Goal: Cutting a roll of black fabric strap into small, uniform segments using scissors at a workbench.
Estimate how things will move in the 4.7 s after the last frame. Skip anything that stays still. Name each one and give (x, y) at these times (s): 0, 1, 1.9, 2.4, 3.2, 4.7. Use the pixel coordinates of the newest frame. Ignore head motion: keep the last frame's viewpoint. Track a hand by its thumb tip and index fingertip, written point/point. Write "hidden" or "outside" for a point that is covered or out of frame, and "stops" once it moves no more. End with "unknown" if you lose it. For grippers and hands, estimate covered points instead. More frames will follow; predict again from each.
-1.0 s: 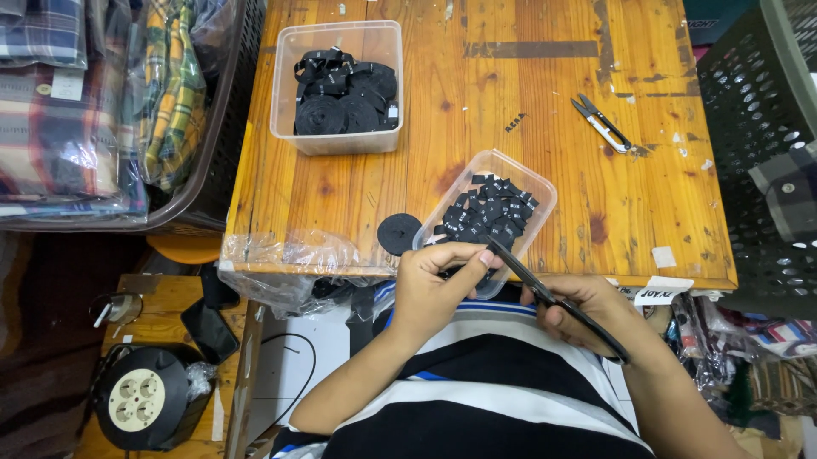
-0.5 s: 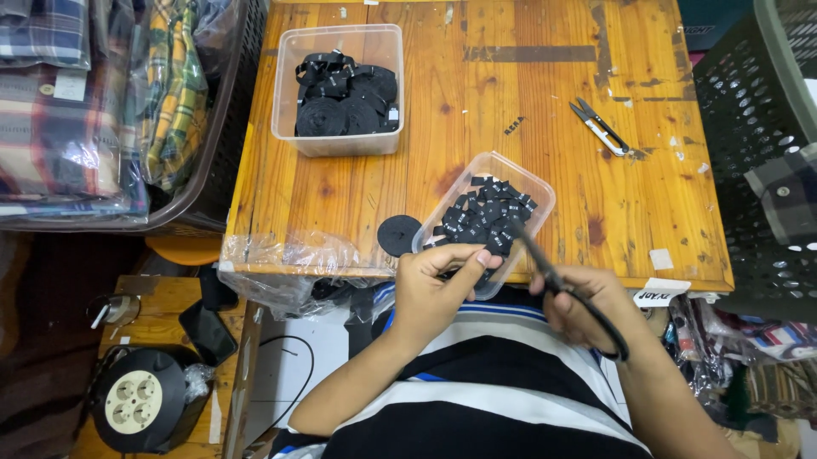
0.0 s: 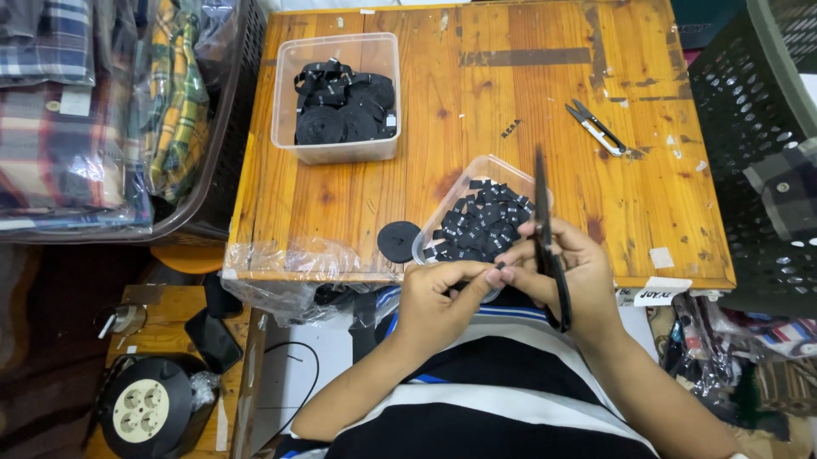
large black scissors: (548, 249) (578, 307) (544, 300) (544, 299) (545, 299) (548, 249)
black fabric strap: (498, 266) (484, 258) (485, 255) (484, 256) (487, 256) (501, 268)
left hand: (497, 272)/(503, 268) (481, 258)/(489, 258) (488, 257)/(492, 250) (486, 259)/(490, 254) (489, 259)/(494, 254) (501, 273)/(505, 273)
right hand: (495, 278)/(516, 230) (567, 347)/(543, 306) (527, 319)/(516, 296) (533, 317)/(518, 298) (530, 316)/(516, 298) (497, 281)/(518, 230)

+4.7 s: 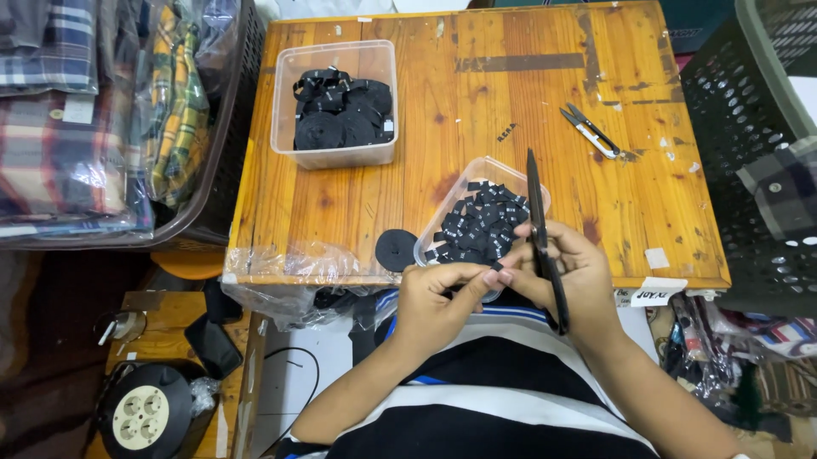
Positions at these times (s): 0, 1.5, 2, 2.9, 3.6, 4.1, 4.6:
large black scissors: (543, 249) (547, 302) (548, 302) (548, 303) (547, 303) (548, 305) (561, 297)
black fabric strap: (497, 268) (477, 251) (482, 255) stops
left hand: (496, 273)/(500, 272) (474, 254)/(482, 248) (483, 260)/(487, 250) (484, 262)/(487, 254) (485, 265)/(489, 258) (486, 262)/(490, 261) (480, 260)/(491, 253)
right hand: (493, 281)/(513, 230) (542, 339)/(512, 294) (542, 323)/(519, 294) (541, 326)/(523, 298) (543, 327)/(523, 298) (546, 328)/(525, 300) (545, 298)/(533, 303)

